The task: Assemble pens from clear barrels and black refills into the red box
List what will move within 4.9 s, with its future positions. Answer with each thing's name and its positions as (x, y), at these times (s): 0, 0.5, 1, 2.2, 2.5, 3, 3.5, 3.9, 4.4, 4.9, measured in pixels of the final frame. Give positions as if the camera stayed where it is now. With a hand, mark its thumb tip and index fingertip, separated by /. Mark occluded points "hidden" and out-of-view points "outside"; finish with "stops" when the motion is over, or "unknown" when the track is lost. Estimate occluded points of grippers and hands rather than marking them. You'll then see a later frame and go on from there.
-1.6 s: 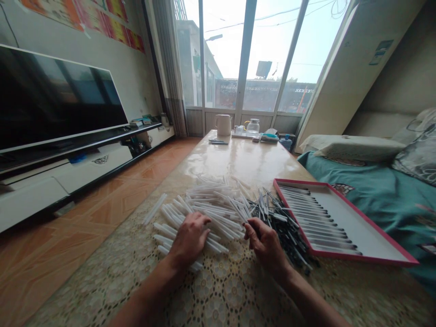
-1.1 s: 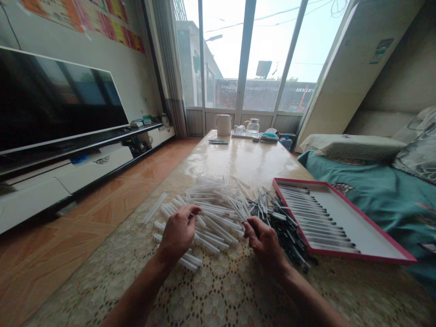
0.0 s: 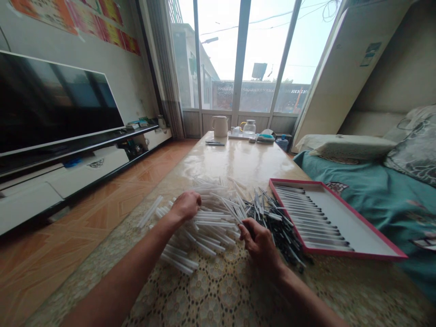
clear pen with black refill: (235, 214) (236, 215) (235, 221) (222, 233) (223, 235) (226, 230) (285, 187) (317, 224) (324, 245) (325, 247)
left hand: (198, 208)/(203, 207) (198, 211)/(202, 211) (204, 211)/(201, 211) (212, 223)/(209, 228) (214, 225)/(213, 230) (218, 225)/(219, 219) (215, 224)/(214, 218) stops
right hand: (241, 227)/(239, 233) (242, 226)/(240, 232) (247, 231)/(241, 225) (235, 239)/(236, 242) (234, 241)/(238, 250) (237, 235)/(238, 247) (290, 190)/(287, 189) (326, 226)/(320, 226) (330, 244)/(325, 246) (249, 228)/(251, 227)

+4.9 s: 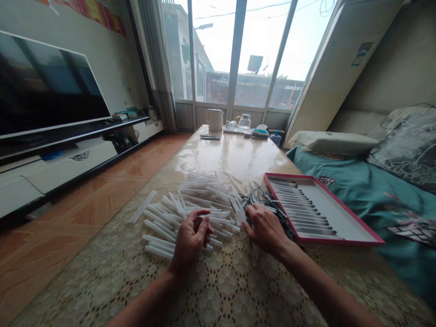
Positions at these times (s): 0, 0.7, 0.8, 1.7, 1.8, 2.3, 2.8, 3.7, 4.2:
clear pen barrel: (240, 212) (237, 204) (225, 216) (199, 216) (198, 215) (195, 214) (202, 214) stops
black pen refill: hidden hidden hidden (256, 204) (248, 204) (222, 212) (210, 213) stops
left hand: (212, 218)/(212, 213) (219, 227)/(220, 211) (223, 231)/(223, 213) (201, 215)/(202, 216) (197, 214)/(198, 216) (197, 214)/(199, 213) (203, 218)/(203, 214) stops
right hand: (246, 221)/(247, 219) (250, 209)/(248, 208) (239, 222)/(237, 222) (258, 207)/(255, 204) (261, 208)/(259, 206) (251, 212)/(248, 212) (249, 209)/(239, 206) (261, 205)/(256, 202) (270, 222)/(268, 223)

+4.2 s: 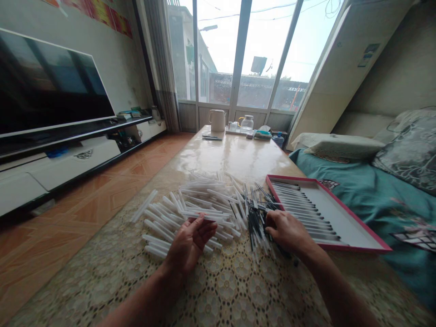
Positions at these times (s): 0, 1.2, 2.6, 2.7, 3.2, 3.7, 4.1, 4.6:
clear pen barrel: (204, 215) (206, 218) (209, 220) (209, 220) (210, 222) stops
black pen refill: (208, 216) (210, 219) (211, 221) (211, 221) (213, 223) stops
left hand: (205, 218)/(204, 217) (209, 220)/(206, 217) (215, 220)/(212, 219) (215, 220)/(213, 219) (216, 222)/(213, 220) stops
right hand: (272, 225)/(270, 226) (232, 228)/(232, 227) (232, 227)/(231, 228) (233, 226)/(232, 236) (234, 224)/(235, 241) (232, 227)/(235, 241) (231, 227)/(231, 235) (233, 225)/(236, 244)

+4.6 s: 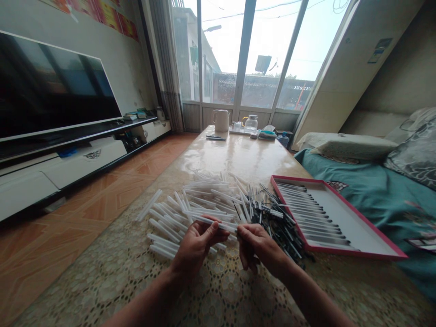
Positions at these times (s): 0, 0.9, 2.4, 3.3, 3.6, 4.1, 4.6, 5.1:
clear pen barrel: (215, 223) (244, 209) (229, 222) (226, 228) (227, 229) (230, 232) (289, 190) hidden
black pen refill: (218, 224) (244, 208) (229, 222) (226, 228) (227, 229) (229, 232) (289, 190) hidden
left hand: (221, 224)/(219, 223) (199, 223)/(203, 224) (208, 219)/(206, 217) (215, 221)/(212, 222) (217, 222)/(215, 223) (222, 224)/(220, 222) (221, 226)/(220, 216) (219, 223)/(219, 218)
right hand: (237, 226)/(241, 245) (247, 217)/(246, 223) (245, 231)/(240, 229) (237, 236)/(239, 243) (236, 235)/(239, 245) (238, 233)/(239, 250) (296, 199)/(292, 197) unknown

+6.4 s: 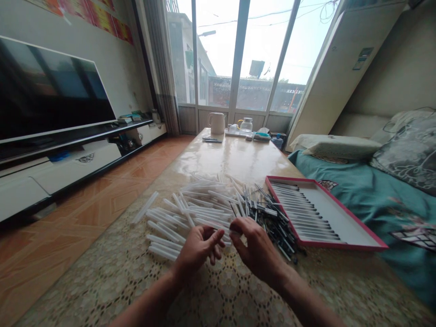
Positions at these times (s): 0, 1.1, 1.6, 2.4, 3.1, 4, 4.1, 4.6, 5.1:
clear pen barrel: (221, 236) (200, 221) (199, 219) (196, 218) (185, 215) (187, 212) (188, 212) (197, 215) (199, 217)
black pen refill: hidden hidden hidden (264, 211) (221, 214) (216, 213) (214, 213) (204, 215) (202, 217)
left hand: (225, 229)/(224, 235) (211, 218)/(213, 223) (207, 215)/(208, 222) (206, 214)/(207, 220) (188, 212)/(193, 212) (193, 211)/(193, 210) (197, 212)/(195, 211) (197, 217)/(197, 213) (204, 217)/(201, 215)
right hand: (236, 235)/(233, 237) (262, 212)/(261, 210) (264, 214)/(263, 215) (267, 213)/(269, 216) (246, 216)/(243, 217) (244, 216)/(238, 218) (242, 217)/(237, 219) (245, 219)/(238, 218) (244, 222)/(239, 217)

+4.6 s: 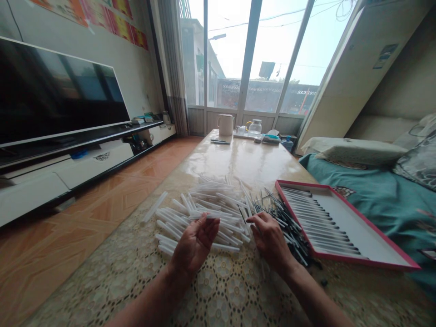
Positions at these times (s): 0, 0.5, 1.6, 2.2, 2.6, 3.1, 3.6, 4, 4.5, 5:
clear pen barrel: (206, 216) (207, 219) (209, 218) (213, 221) (213, 222) (213, 222) (213, 222) (214, 223) (217, 225) (217, 225)
black pen refill: (213, 217) (211, 219) (212, 219) (216, 222) (216, 223) (216, 223) (216, 223) (217, 224) stops
left hand: (206, 219)/(206, 215) (212, 219)/(209, 217) (211, 219)/(209, 217) (213, 221)/(211, 220) (213, 220)/(212, 220) (215, 221)/(212, 219) (217, 222)/(214, 221) (219, 222)/(216, 222) (224, 224)/(219, 224) (223, 224)/(219, 223)
right hand: (254, 224)/(247, 222) (253, 227)/(248, 221) (289, 242)/(283, 243) (240, 236)/(242, 236) (243, 234)/(242, 233) (237, 233)/(237, 230) (237, 232)/(238, 231) (237, 232)/(238, 232) (242, 225)/(242, 242) (240, 228)/(241, 245)

